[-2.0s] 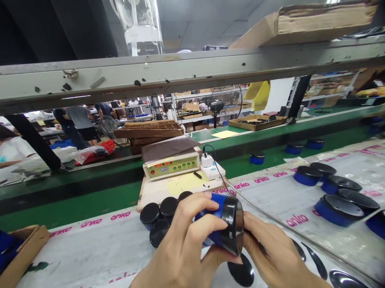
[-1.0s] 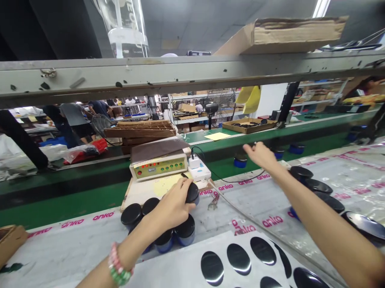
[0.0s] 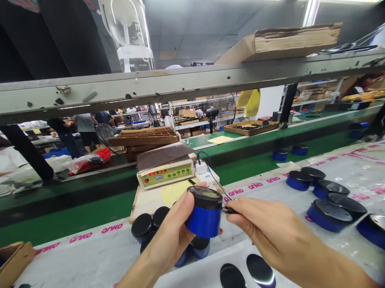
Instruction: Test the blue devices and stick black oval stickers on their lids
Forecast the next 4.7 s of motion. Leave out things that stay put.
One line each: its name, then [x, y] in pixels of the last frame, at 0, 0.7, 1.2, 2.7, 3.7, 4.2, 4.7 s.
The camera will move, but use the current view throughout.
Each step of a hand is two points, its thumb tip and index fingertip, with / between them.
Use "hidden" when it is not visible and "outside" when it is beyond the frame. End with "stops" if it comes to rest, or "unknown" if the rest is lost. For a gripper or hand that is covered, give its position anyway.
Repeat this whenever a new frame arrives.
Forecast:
black test cable: [219, 186] [205, 184] [208, 185] hidden [231, 225] [212, 184] [231, 197]
blue device with black lid: [204, 211] [219, 233] [220, 228] [194, 207] [216, 225] [239, 209] [217, 230]
left hand: [189, 190]/[204, 184] [211, 250]/[229, 202] [235, 262]/[224, 210] [202, 211]/[190, 184] [203, 235]/[209, 190] [187, 227]/[183, 184] [124, 221]/[138, 201]
right hand: [231, 216]/[229, 223] [232, 234]/[227, 243] [232, 243]/[223, 249] unknown

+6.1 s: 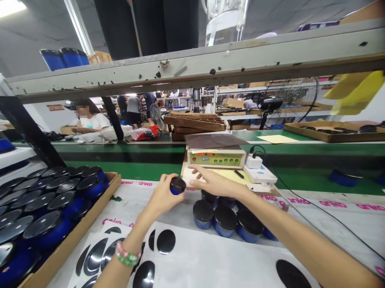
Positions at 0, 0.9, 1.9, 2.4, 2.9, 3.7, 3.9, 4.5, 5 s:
black test cable: [313, 206] [313, 206] [313, 206] [313, 206] [313, 206] outside outside [351, 193] [325, 182]
blue device with black lid: [177, 186] [163, 195] [167, 192] stops
blue device with black lid: [209, 196] [201, 190] [167, 209] stops
blue device with black lid: [203, 214] [203, 214] [203, 214] [207, 198] [213, 196] stops
blue device with black lid: outside outside outside outside outside outside outside outside [374, 248]
left hand: [180, 195]/[178, 177] [194, 203]/[192, 189] [169, 179]/[167, 183] [212, 210]/[213, 188] [258, 201]/[252, 189] outside outside outside/[372, 229] outside/[372, 219]
right hand: [193, 187]/[187, 174] [199, 191]/[192, 188] [179, 207]/[173, 193] [235, 191]/[227, 179] outside outside outside outside outside

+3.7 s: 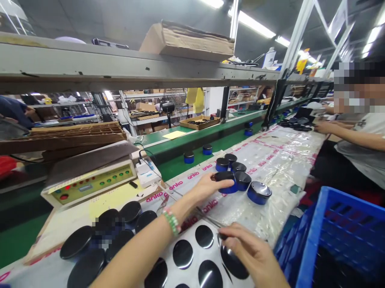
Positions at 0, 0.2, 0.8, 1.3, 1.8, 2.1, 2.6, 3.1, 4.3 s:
black test cable: [196, 208] [216, 216] [144, 192] [144, 184] [147, 187] [153, 194] [184, 183] [179, 187] [135, 172]
blue device with black lid: [226, 182] [191, 205] [158, 236] [160, 228] [161, 231] [159, 244] [153, 195] [152, 201] [152, 201]
blue device with black lid: [189, 158] [189, 158] [189, 158] [189, 158] [189, 158] [189, 158] [189, 158] [169, 157] [103, 209]
left hand: [234, 184]/[229, 179] [187, 188]/[197, 194] [152, 240]/[160, 210] [164, 259]/[156, 203] [147, 264]/[172, 272] [154, 264]/[167, 224] [157, 204]/[159, 187] [142, 189]/[146, 179] [145, 222]/[137, 181]
right hand: [227, 236]/[219, 232] [234, 224]/[228, 220] [183, 247]/[178, 246] [178, 241]/[170, 234] [180, 246]/[171, 242] [179, 250]/[165, 248] [192, 199]/[196, 197] [168, 158]/[173, 157] [158, 208]/[147, 207]

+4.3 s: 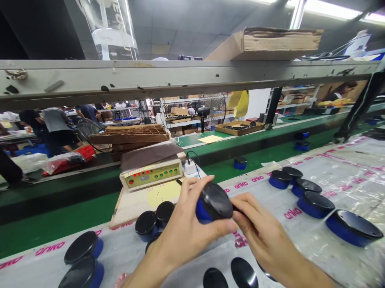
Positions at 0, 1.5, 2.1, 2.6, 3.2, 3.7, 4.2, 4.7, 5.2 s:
black test cable: [199, 172] [267, 203] [199, 185] [194, 184] [187, 187] [194, 185] [186, 194] [187, 193] [192, 192]
blue device with black lid: [165, 214] [165, 214] [165, 214] [161, 218] [149, 211] [155, 222] hidden hidden hidden
blue device with black lid: [146, 225] [146, 225] [146, 225] [138, 224] [139, 232] [134, 223] [136, 227] [131, 229] [113, 236]
blue device with black lid: [214, 203] [232, 220] [210, 241] stops
left hand: [233, 225]/[215, 181] [232, 232]/[232, 202] [145, 238]/[150, 211] [146, 231]/[136, 209] [143, 239]/[138, 204] [142, 231]/[132, 209] [145, 242]/[127, 198] [133, 249]/[124, 204] [92, 235]/[94, 224]
right hand: [235, 213]/[224, 209] [332, 183]/[318, 194] [175, 218]/[178, 215] [158, 225]/[159, 216] [153, 210]/[150, 200] [158, 222]/[155, 217] [131, 235]/[130, 222] [124, 235]/[125, 228] [105, 228]/[118, 222]

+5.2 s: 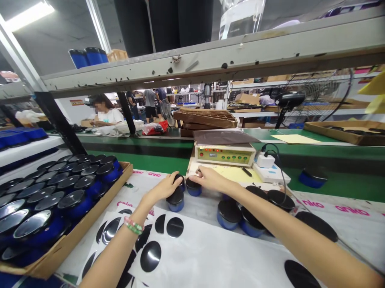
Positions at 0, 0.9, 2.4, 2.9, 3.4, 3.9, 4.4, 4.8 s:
black test cable: [284, 182] [290, 182] [303, 183] [358, 230] [301, 197] [302, 198] [330, 229] [334, 215]
blue device with black lid: [257, 197] [257, 197] [257, 197] [257, 197] [257, 197] [238, 196] [245, 193] [247, 191]
blue device with black lid: hidden [236, 194] [236, 194] [236, 194] [264, 199] stops
blue device with black lid: [229, 214] [234, 217] [249, 201] [192, 205] [196, 201] stops
blue device with black lid: [253, 222] [259, 228] [265, 231] stops
blue device with black lid: [316, 228] [316, 228] [316, 228] [316, 228] [333, 232] [332, 237] [321, 230] [321, 230]
blue device with black lid: [312, 178] [312, 178] [312, 178] [312, 178] [312, 178] [312, 178] [312, 178] [292, 170]
left hand: [181, 179]/[180, 173] [246, 237]/[242, 203] [254, 216]/[244, 172] [207, 204]/[210, 190] [280, 210]/[264, 189] [253, 200]/[238, 187] [261, 213]/[244, 185] [261, 191]/[248, 181]
right hand: [192, 177]/[200, 178] [258, 234]/[259, 230] [240, 189]/[242, 187] [366, 185]/[383, 202] [302, 211]/[326, 226] [308, 219]/[331, 230] [323, 202]/[337, 212] [296, 165]/[298, 166]

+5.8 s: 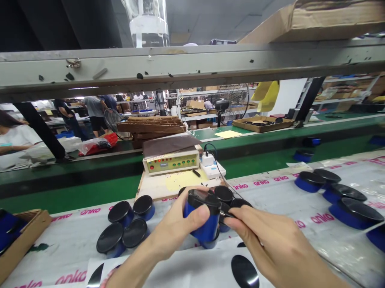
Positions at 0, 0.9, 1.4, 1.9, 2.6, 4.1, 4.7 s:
black test cable: [226, 182] [236, 186] [233, 186] [255, 181] [231, 183] [218, 163] [214, 174]
blue device with black lid: hidden [187, 197] [187, 197] [187, 197] [193, 202] hidden hidden
blue device with black lid: [223, 195] [223, 195] [223, 195] [223, 195] [223, 195] [223, 190] [83, 209]
blue device with black lid: [241, 207] [241, 207] [241, 207] [241, 207] [251, 220] [262, 229] [262, 229]
blue device with black lid: [203, 215] [213, 213] [211, 216] [184, 220] [185, 235] stops
left hand: [210, 208]/[209, 191] [216, 228]/[232, 228] [215, 233]/[228, 226] [185, 241]/[189, 206] [203, 216]/[198, 196] [241, 207]/[227, 166] [101, 206]/[84, 195]
right hand: [233, 223]/[228, 226] [233, 228]/[226, 230] [233, 229]/[224, 221] [289, 188]/[295, 195] [252, 225]/[256, 220] [226, 191]/[218, 178] [216, 208]/[216, 198]

